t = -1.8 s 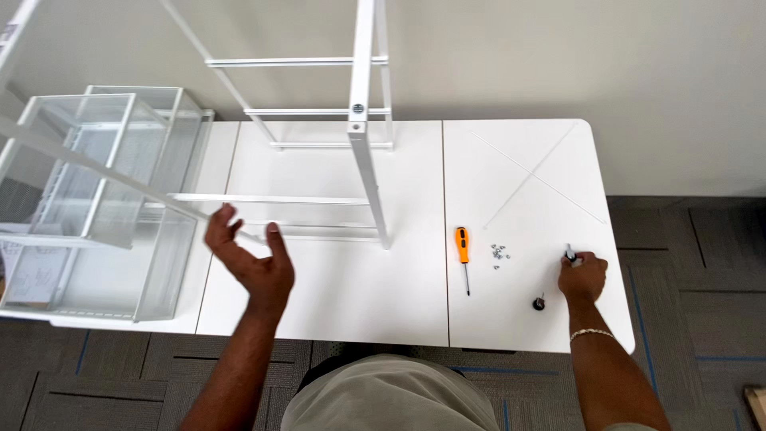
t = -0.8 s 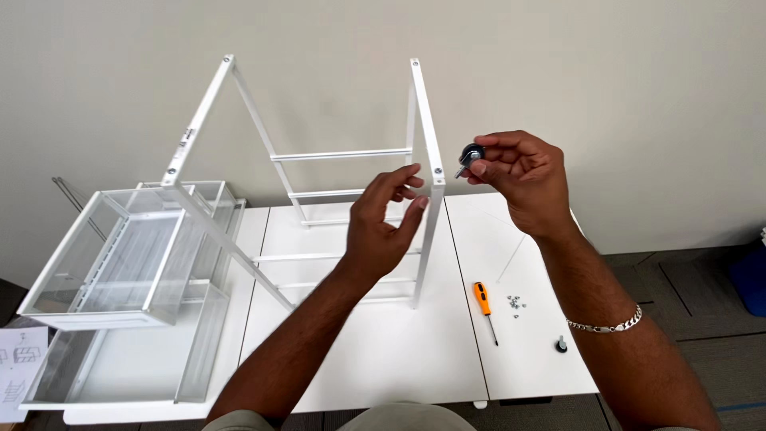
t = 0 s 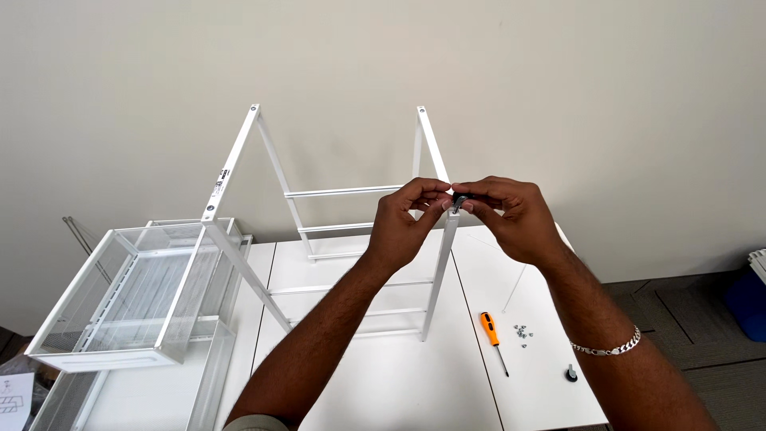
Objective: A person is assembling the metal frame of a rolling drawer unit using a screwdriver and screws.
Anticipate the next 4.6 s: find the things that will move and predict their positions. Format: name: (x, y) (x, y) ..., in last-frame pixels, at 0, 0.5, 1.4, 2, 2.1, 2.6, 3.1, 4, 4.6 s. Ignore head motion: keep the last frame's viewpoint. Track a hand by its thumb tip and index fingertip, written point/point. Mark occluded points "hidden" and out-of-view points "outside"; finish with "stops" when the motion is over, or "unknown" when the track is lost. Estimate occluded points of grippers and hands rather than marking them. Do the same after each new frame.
white metal frame: (343, 224) (343, 224) (343, 224) (343, 224) (343, 224) (343, 224) (359, 200) (345, 209) (335, 202)
black caster wheel: (460, 200) (453, 199) (451, 199) (450, 202) (453, 204) (437, 205) (413, 234) (212, 206) (212, 206)
black caster wheel: (571, 375) (571, 375) (571, 375) (571, 375) (571, 375) (571, 375) (554, 338) (518, 259) (468, 155)
left hand: (447, 200)/(450, 186) (449, 203)/(451, 192) (449, 202)/(446, 204) (448, 207)/(446, 207) (447, 208)/(446, 205) (476, 218)/(433, 180) (424, 238)/(421, 196) (275, 245)/(189, 230) (423, 190)/(413, 175)
right hand: (466, 204)/(456, 185) (458, 205)/(451, 193) (456, 201)/(456, 199) (455, 203)/(456, 201) (461, 206)/(459, 200) (562, 308)/(561, 303) (557, 368)/(566, 366) (515, 264)/(513, 254) (462, 163)/(464, 145)

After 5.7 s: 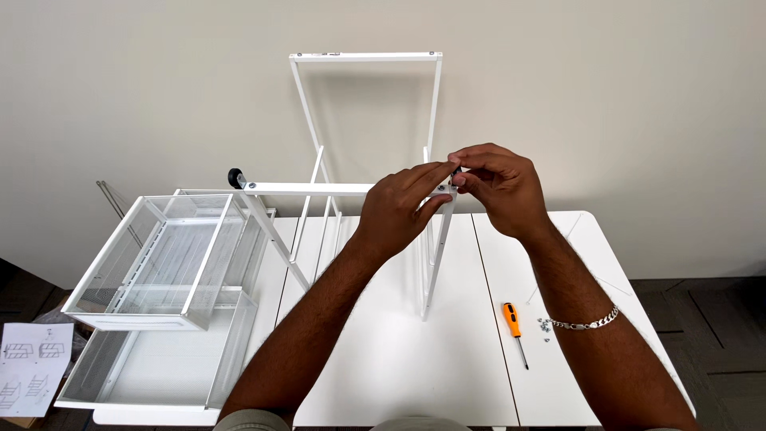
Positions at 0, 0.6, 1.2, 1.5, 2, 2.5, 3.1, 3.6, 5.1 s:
white metal frame: (359, 192) (358, 191) (356, 189) (357, 187) (355, 187) (358, 193) (350, 193) (349, 194) (374, 260)
black caster wheel: (237, 178) (237, 178) (237, 178) (237, 178) (237, 178) (237, 178) (210, 157) (215, 153) (442, 119)
black caster wheel: (456, 175) (456, 176) hidden hidden hidden (448, 183) (406, 189) (416, 183) (544, 211)
left hand: (446, 196)/(457, 160) (446, 197)/(458, 165) (446, 196)/(456, 173) (445, 197)/(456, 175) (442, 196)/(455, 177) (462, 213)/(455, 174) (399, 204)/(396, 186) (286, 265)/(267, 255) (322, 191)/(324, 186)
right hand: (453, 176)/(452, 164) (452, 179)/(454, 168) (452, 183)/(457, 176) (452, 184)/(455, 177) (452, 186)/(454, 179) (451, 186)/(452, 176) (449, 241)/(441, 229) (405, 273)/(403, 250) (458, 268)/(455, 275)

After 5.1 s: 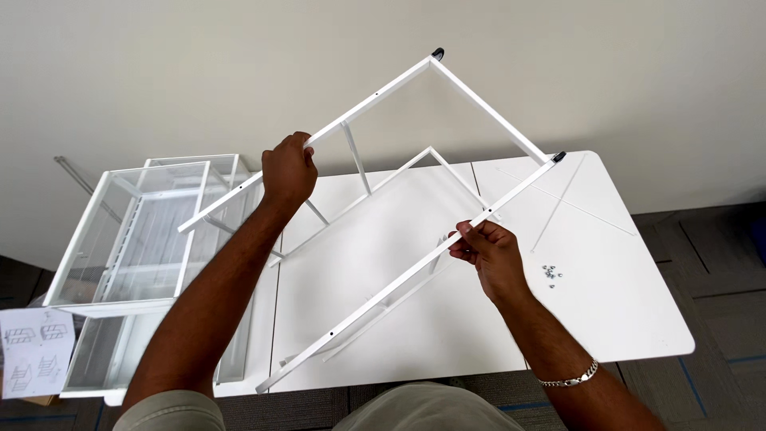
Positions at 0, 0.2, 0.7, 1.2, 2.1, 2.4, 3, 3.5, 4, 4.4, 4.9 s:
black caster wheel: (438, 54) (458, 67) (455, 89) (449, 89) stops
black caster wheel: (559, 157) (561, 172) (552, 180) (543, 183) stops
white X-shaped cross brace: (559, 201) (559, 201) (559, 201) (559, 201) (559, 201) (560, 196) (561, 191) (643, 133) (583, 130) (458, 184) (383, 199)
left hand: (307, 150)/(309, 143) (326, 143)/(328, 138) (332, 153)/(332, 149) (348, 183)/(338, 163) (524, 276)/(524, 266) (518, 287)/(518, 275) (502, 293)/(501, 279) (505, 274)/(507, 257) (441, 168)/(459, 132) (290, 184)/(290, 176) (203, 187)/(212, 179)
right hand: (464, 225)/(460, 232) (467, 226)/(464, 232) (466, 229)/(459, 235) (555, 234)/(552, 238) (558, 217)/(559, 219) (546, 202)/(557, 197) (558, 199)/(558, 195) (635, 143)/(626, 137) (578, 128)/(558, 131) (471, 155)/(458, 171) (418, 169)/(406, 178)

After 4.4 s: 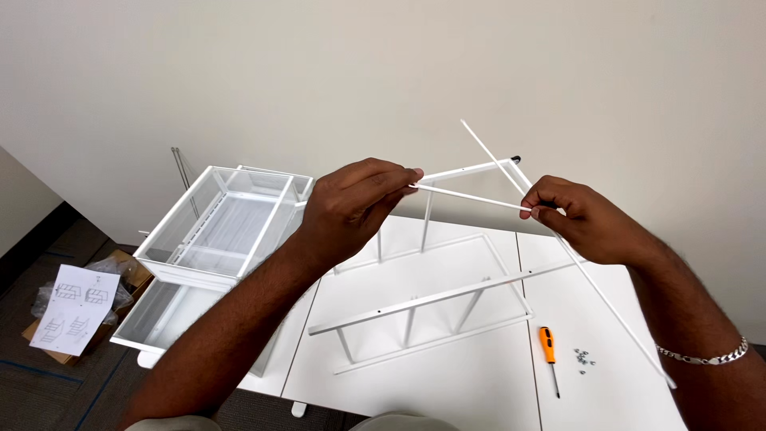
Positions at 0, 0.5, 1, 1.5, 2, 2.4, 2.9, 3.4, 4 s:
white X-shaped cross brace: (539, 211) (473, 214) (429, 235) (419, 235) (422, 234) (427, 237) (421, 237) (428, 226) (426, 229)
left hand: (410, 186)/(415, 178) (333, 180)/(343, 175) (330, 192)/(338, 179) (337, 199)/(344, 192) stops
right hand: (539, 206)/(524, 218) (490, 209)/(478, 214) (435, 234)/(436, 234) (424, 233)/(426, 238) (423, 234)/(425, 235) (473, 244)/(476, 236) (521, 295)/(513, 273) (535, 270)/(521, 259) (530, 281)/(525, 271)

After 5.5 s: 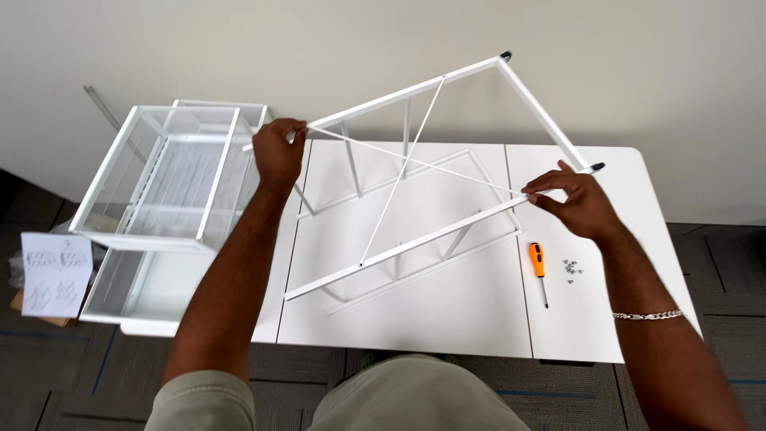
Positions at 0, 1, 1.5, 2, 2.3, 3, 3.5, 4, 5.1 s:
left hand: (301, 129)/(304, 125) (304, 131)/(297, 113) (303, 128)/(303, 120) (302, 128)/(302, 121) (302, 128)/(302, 121) (302, 128)/(301, 122) (302, 128)/(301, 122) (300, 128)/(301, 119) (350, 223)/(331, 204)
right hand: (528, 201)/(524, 191) (534, 195)/(526, 190) (533, 197)/(526, 192) (528, 200)/(526, 192) (526, 202)/(525, 193) (526, 202)/(524, 194) (526, 201)/(523, 193) (530, 201)/(525, 189) (588, 275)/(579, 265)

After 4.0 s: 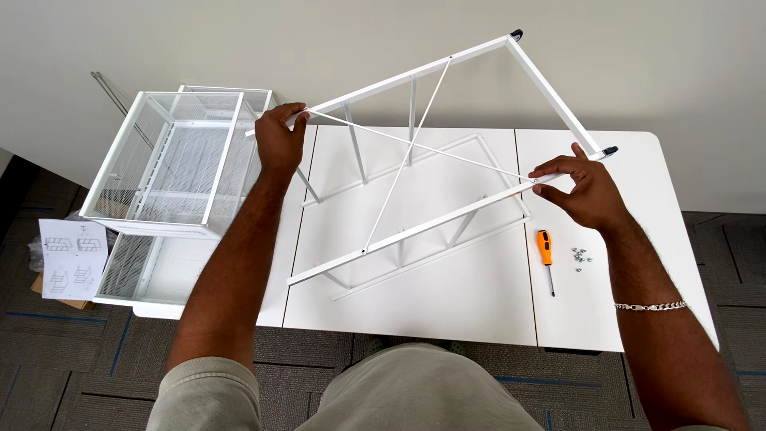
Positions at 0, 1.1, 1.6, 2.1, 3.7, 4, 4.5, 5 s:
orange screwdriver: (545, 255) (545, 255) (545, 255) (545, 255) hidden (330, 13) (308, 9) (278, 11)
small silver screw: hidden (590, 260) (567, 264) (534, 271) (272, 106) (288, 90) (290, 85) (298, 90)
left hand: (303, 114)/(304, 105) (350, 209)/(332, 191) (553, 271)/(560, 251) (535, 277)/(544, 269) (266, 105)/(268, 95) (285, 92)/(287, 81) (290, 89)/(293, 80) (296, 92)/(301, 80)
right hand: (536, 188)/(531, 176) (596, 265)/(587, 255) (561, 265)/(556, 262) (527, 275)/(527, 276) unknown

